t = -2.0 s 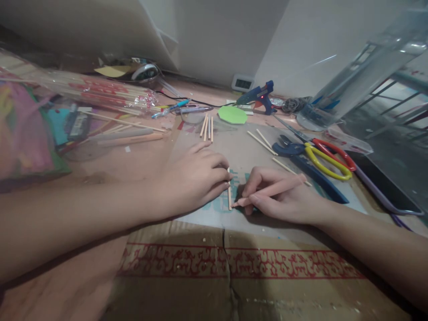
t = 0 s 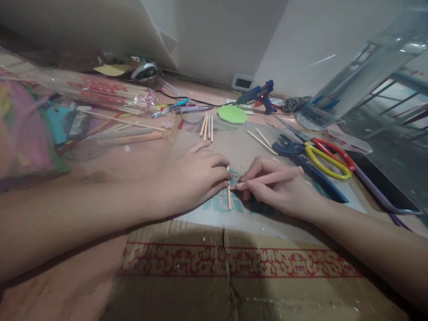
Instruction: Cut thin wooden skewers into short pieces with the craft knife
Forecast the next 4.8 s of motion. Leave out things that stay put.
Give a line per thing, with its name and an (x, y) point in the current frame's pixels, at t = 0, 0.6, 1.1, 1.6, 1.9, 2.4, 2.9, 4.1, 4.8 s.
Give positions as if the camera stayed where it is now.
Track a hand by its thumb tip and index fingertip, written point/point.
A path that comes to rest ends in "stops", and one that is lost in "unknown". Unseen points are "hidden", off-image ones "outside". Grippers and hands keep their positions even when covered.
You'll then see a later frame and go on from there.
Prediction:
pink craft knife: (269, 179) (268, 177) (272, 176) (268, 173) (267, 177) (268, 174) (267, 175) (265, 169) (271, 175)
left hand: (227, 183)/(227, 182) (226, 182)/(229, 181) (233, 210)/(234, 168) (233, 211)/(235, 168) (233, 212)/(235, 167) (234, 212)/(235, 169) (233, 212)/(235, 169) (232, 214)/(237, 169) (235, 224)/(242, 169)
right hand: (241, 184)/(245, 197) (239, 182)/(244, 189) (243, 180)/(248, 187) (242, 176)/(242, 186) (242, 178)/(243, 189) (242, 176)/(244, 186) (243, 178)/(243, 190) (241, 172)/(244, 179) (245, 178)/(246, 190)

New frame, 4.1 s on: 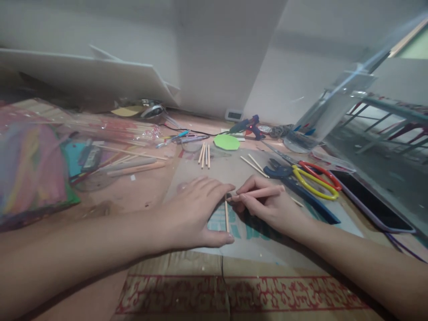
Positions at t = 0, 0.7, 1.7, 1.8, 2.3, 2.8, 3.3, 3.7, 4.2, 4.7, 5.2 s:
pink craft knife: (257, 193) (262, 199) (260, 192) (260, 191) (260, 197) (260, 190) (260, 192) (267, 203) (263, 210) (263, 216) (260, 213)
left hand: (230, 240)/(233, 193) (233, 251)/(237, 193) (235, 258)/(234, 197) (235, 255)/(235, 197) (235, 252)/(234, 193) (236, 252)/(230, 192) (236, 249)/(234, 195) (235, 246)/(232, 197) (236, 247)/(230, 195) (235, 242)/(229, 197) (234, 242)/(230, 197)
right hand: (235, 197)/(239, 203) (239, 202)/(241, 215) (237, 197)/(239, 209) (237, 194)/(239, 206) (238, 200)/(238, 213) (239, 192)/(238, 203) (239, 194)/(239, 205) (246, 202)/(235, 205) (241, 211)/(232, 213) (242, 220)/(230, 220) (241, 217)/(231, 216)

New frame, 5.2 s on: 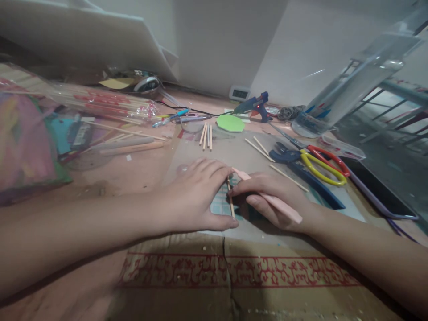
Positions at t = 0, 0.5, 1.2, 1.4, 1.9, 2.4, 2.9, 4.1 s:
pink craft knife: (267, 196) (269, 191) (278, 182) (274, 176) (265, 177) (265, 174) (266, 177) (263, 170)
right hand: (245, 200)/(234, 199) (246, 194)/(235, 193) (254, 179)/(238, 175) (250, 174)/(249, 179) (241, 180)/(243, 191) (241, 177)/(243, 187) (241, 177)/(242, 187) (240, 171)/(243, 179)

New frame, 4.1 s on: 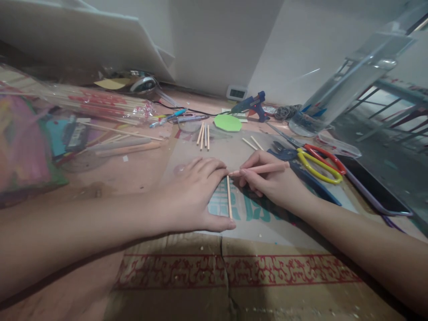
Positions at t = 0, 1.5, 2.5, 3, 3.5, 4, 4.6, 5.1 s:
pink craft knife: (259, 169) (260, 171) (267, 179) (261, 187) (261, 187) (260, 188) (259, 194) (263, 171)
right hand: (237, 170)/(241, 178) (237, 174)/(240, 183) (240, 182)/(241, 192) (238, 192)/(239, 205) (238, 194)/(237, 204) (237, 199)/(240, 210) (238, 202)/(240, 212) (245, 172)/(253, 176)

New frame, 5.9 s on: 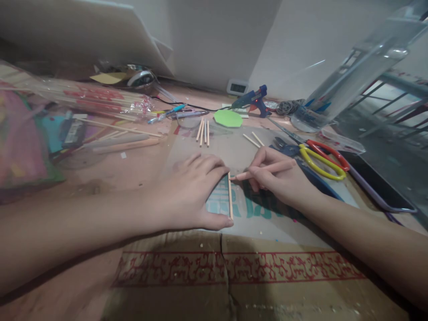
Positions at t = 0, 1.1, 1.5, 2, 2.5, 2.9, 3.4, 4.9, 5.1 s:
pink craft knife: (265, 170) (264, 183) (269, 178) (267, 188) (269, 178) (265, 180) (265, 183) (263, 170) (263, 170)
right hand: (246, 169)/(257, 174) (244, 183)/(255, 190) (244, 178)/(242, 184) (243, 189)/(226, 187) (244, 180)/(245, 185) (240, 185)/(246, 197) (240, 189)/(244, 201) (241, 170)/(244, 180) (241, 171)/(241, 184)

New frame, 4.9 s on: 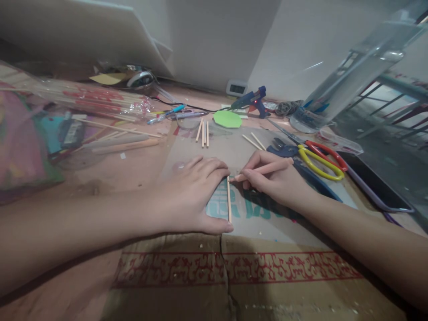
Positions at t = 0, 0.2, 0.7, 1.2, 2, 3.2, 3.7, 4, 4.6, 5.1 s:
left hand: (231, 228)/(231, 175) (230, 229)/(228, 173) (230, 229)/(228, 174) (229, 227)/(233, 179) (231, 229)/(231, 193) (232, 228)/(231, 194) (232, 227)/(231, 194) (231, 228)/(231, 194) (233, 226)/(234, 193) (232, 224)/(237, 193)
right hand: (240, 171)/(243, 181) (241, 172)/(240, 184) (241, 167)/(241, 178) (238, 167)/(244, 173) (242, 170)/(246, 179) (241, 164)/(247, 171) (242, 166)/(247, 175) (242, 167)/(245, 177) (243, 166)/(248, 174) (246, 162)/(247, 167)

